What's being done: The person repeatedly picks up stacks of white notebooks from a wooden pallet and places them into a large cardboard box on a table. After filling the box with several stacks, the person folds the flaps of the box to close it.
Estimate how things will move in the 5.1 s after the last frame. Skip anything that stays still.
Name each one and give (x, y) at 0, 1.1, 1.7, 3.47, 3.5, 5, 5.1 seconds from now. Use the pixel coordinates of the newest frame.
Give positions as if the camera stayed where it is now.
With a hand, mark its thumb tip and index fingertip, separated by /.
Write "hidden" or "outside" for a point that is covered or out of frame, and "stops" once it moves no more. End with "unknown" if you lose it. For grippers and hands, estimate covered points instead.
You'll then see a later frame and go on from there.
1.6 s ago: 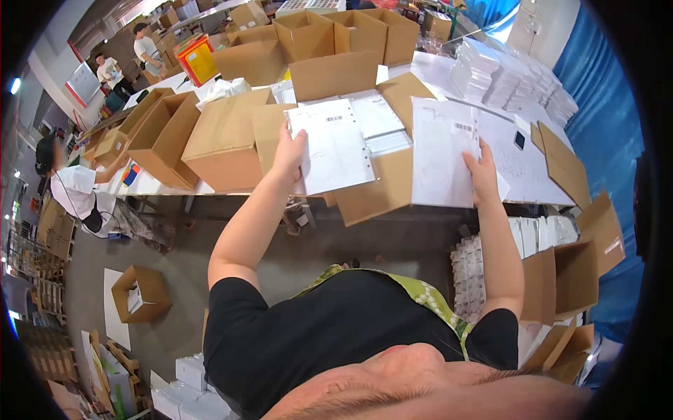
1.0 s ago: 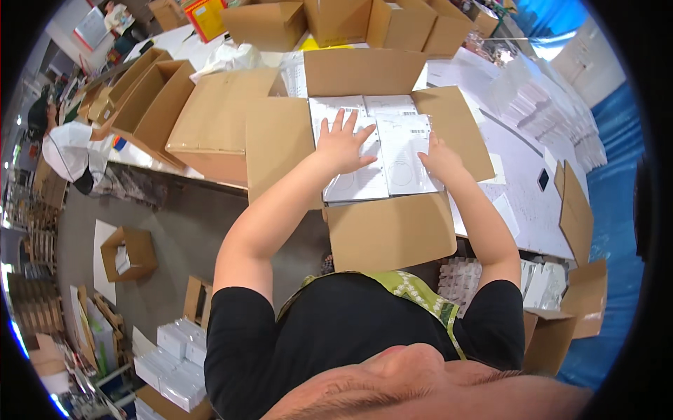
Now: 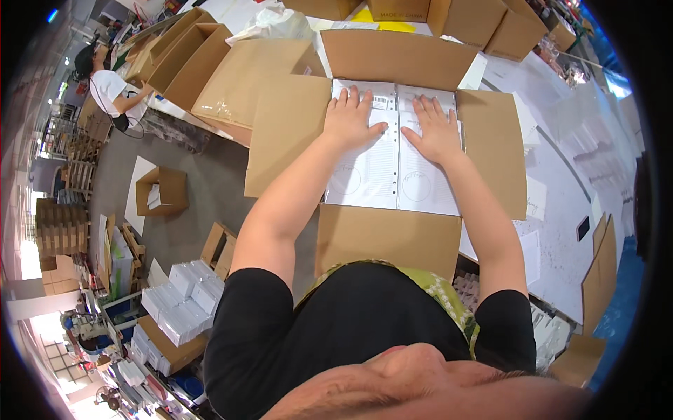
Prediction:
wrapped white notebook stack: (363, 160) (365, 159) (356, 116) stops
wrapped white notebook stack: (427, 163) (429, 165) (427, 122) stops
left hand: (384, 125)/(366, 90) (373, 124)/(362, 88) (251, 135)/(238, 118) (402, 124)/(397, 100) (402, 123)/(398, 99) (335, 179)/(302, 142) (334, 168)/(297, 134)
right hand: (405, 130)/(418, 100) (418, 135)/(430, 108) (541, 185)/(526, 175) (417, 141)/(422, 109) (418, 141)/(423, 109) (470, 194)/(500, 172) (452, 186)/(485, 159)

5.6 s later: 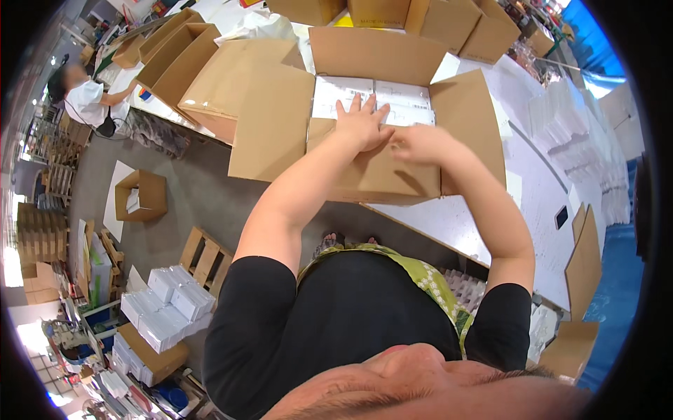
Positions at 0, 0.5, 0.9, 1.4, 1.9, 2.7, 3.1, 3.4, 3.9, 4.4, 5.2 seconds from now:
large cardboard box: (373, 134) (374, 130) (373, 133) (374, 137) (384, 146) (388, 145) (379, 144) (379, 145) (385, 151) (380, 148) (390, 168)
left hand: (391, 127)/(386, 103) (390, 129)/(384, 105) (380, 136)/(375, 113) (380, 145)/(374, 108) (384, 157)/(385, 113) (382, 161)/(388, 116) (262, 107)/(261, 77) (323, 95)/(333, 92) (387, 139)/(382, 108) (401, 172)/(389, 124) (394, 171)/(404, 144)
right hand: (395, 156)/(393, 128) (397, 75)/(400, 72) (390, 124)/(389, 113) (367, 83)/(379, 86) (380, 100)/(388, 91) (431, 155)/(444, 132) (412, 156)/(417, 129) (414, 157)/(418, 129) (406, 123)/(411, 100) (415, 86)/(425, 89) (406, 92)/(412, 91)

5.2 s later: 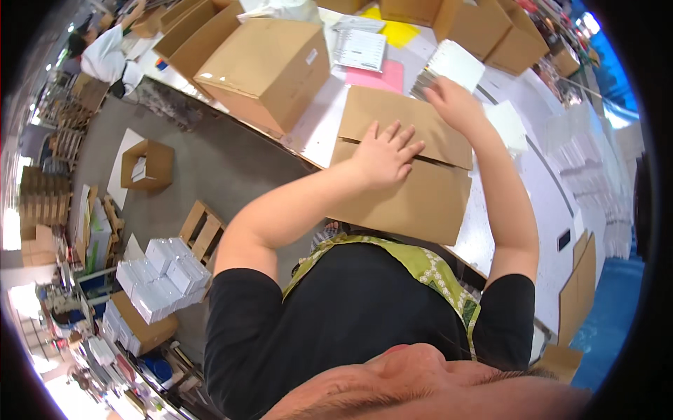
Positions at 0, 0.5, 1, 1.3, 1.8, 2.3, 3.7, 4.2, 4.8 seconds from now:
large cardboard box: (403, 165) (398, 159) (407, 158) (407, 157) (406, 159) (410, 157) stops
left hand: (407, 168)/(420, 143) (397, 96)/(387, 92) (399, 98)/(387, 97) (398, 98)/(385, 96) (414, 156)/(421, 125) (408, 157)/(420, 135) (464, 150)/(465, 123) (446, 128)/(434, 122) (444, 124)/(435, 119)
right hand: (428, 91)/(434, 90) (402, 96)/(411, 106) (418, 121)/(415, 111) (422, 187)/(427, 149) (415, 173)/(424, 145) (536, 158)/(533, 144) (477, 123)/(459, 129) (544, 163)/(539, 138) (502, 121)/(498, 103)

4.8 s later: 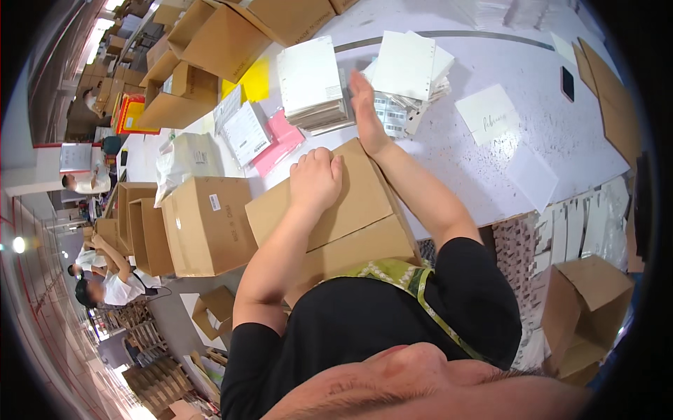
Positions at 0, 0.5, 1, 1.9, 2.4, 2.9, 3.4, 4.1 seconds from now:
large cardboard box: (336, 220) (335, 217) (334, 219) (327, 226) (311, 248) (315, 243) (319, 230) (336, 215)
left hand: (337, 160)/(328, 161) (331, 157)/(322, 159) (329, 158)/(321, 159) (327, 190)/(313, 163) (241, 291)/(243, 273) (247, 266)/(250, 249) (289, 233)/(267, 222) (287, 234)/(268, 215)
right hand: (376, 92)/(360, 70) (361, 100)/(351, 82) (387, 150)/(381, 132) (358, 219)/(329, 186) (316, 255)/(278, 239) (316, 255)/(279, 239) (312, 243)/(278, 224) (352, 125)/(351, 108)

